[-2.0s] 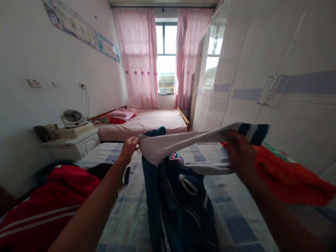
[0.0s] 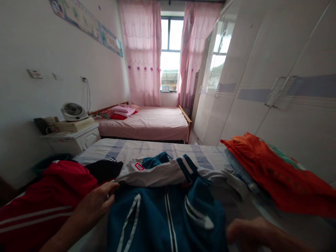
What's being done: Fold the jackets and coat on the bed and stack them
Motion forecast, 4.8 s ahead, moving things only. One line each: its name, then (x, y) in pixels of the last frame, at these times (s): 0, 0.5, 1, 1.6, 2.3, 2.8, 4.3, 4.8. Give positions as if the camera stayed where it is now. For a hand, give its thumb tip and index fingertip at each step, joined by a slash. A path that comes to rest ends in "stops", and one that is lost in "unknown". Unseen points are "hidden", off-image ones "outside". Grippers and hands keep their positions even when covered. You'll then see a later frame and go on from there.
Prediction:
teal varsity jacket with gray sleeves: (168, 206) (168, 195) (176, 177) (179, 192) (180, 205) (181, 210) hidden (180, 191)
left hand: (118, 192)/(123, 184) (145, 163)/(142, 159) (146, 138)/(146, 138) (163, 184)/(165, 185) unknown

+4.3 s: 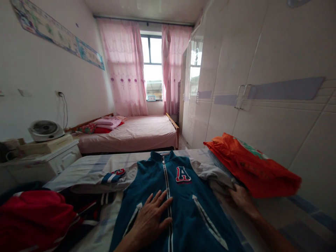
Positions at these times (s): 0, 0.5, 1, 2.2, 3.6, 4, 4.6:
teal varsity jacket with gray sleeves: hidden (167, 200) (167, 200) (168, 204) (167, 208) (166, 206) (169, 204)
left hand: (170, 220)/(173, 198) (143, 187)/(149, 182) (165, 195)/(167, 186) (150, 205)/(149, 186) unknown

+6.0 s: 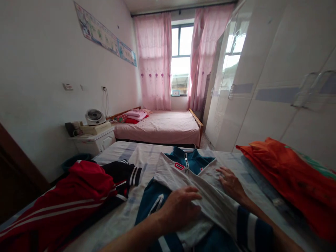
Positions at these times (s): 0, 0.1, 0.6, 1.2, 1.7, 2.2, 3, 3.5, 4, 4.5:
teal varsity jacket with gray sleeves: (192, 203) (190, 205) (190, 204) (190, 206) (188, 203) (187, 198) (193, 243) (191, 244) (187, 241) (223, 242)
left hand: (199, 208)/(204, 198) (175, 187)/(178, 180) (161, 186)/(173, 177) (152, 180)/(160, 171) (162, 167)/(164, 165) (167, 154)/(165, 152) outside (131, 246)/(131, 242) outside/(150, 208) outside/(244, 196)
right hand: (220, 175)/(216, 170) (233, 179)/(228, 178) (245, 217)/(243, 215) (243, 211)/(241, 207) (219, 192)/(211, 187) (206, 159)/(207, 156) outside outside/(253, 240) (190, 225)/(192, 199) outside/(255, 241)

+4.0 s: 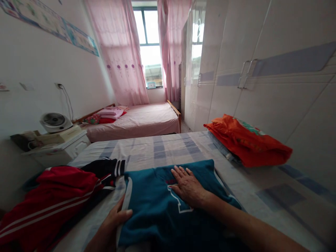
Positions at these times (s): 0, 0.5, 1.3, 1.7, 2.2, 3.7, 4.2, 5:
teal varsity jacket with gray sleeves: (173, 203) (200, 193) (210, 195) (211, 191) (209, 185) (243, 134) stops
left hand: (137, 208)/(136, 185) (212, 181)/(200, 153) (207, 187)/(204, 169) (187, 183)/(181, 175) unknown
right hand: (171, 188)/(172, 171) (219, 194)/(212, 181) (209, 209)/(204, 188) (237, 208)/(239, 192) (246, 204)/(240, 192) (263, 132)/(265, 132) unknown

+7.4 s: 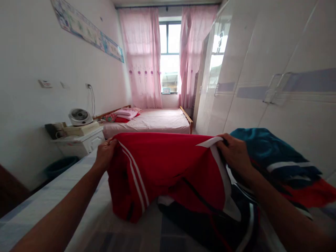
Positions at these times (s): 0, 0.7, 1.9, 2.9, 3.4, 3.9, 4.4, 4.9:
red track jacket with black sleeves: (176, 178) (178, 187) (171, 193) (148, 189) (170, 178) (169, 180) (184, 190) (188, 195)
right hand: (217, 140)/(215, 139) (221, 178)/(220, 165) (226, 251)/(223, 214) (245, 178)/(229, 173) (212, 146)/(210, 144) (187, 208)/(182, 206) (211, 180)/(203, 181) (218, 202)/(211, 199)

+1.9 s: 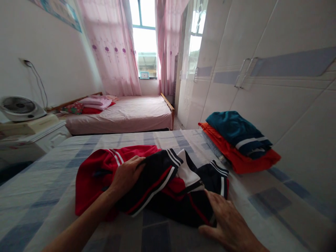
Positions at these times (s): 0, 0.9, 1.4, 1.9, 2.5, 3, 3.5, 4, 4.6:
red track jacket with black sleeves: (152, 183) (124, 187) (151, 168) (149, 171) (166, 177) (169, 182) (155, 183) (154, 173) (153, 172)
right hand: (203, 222)/(201, 192) (220, 158)/(206, 155) (191, 131)/(189, 129) (168, 195)/(164, 193) (190, 164)/(183, 165) (197, 183)/(191, 181) (203, 159)/(200, 159) (180, 144)/(180, 144) (184, 135)/(183, 130)

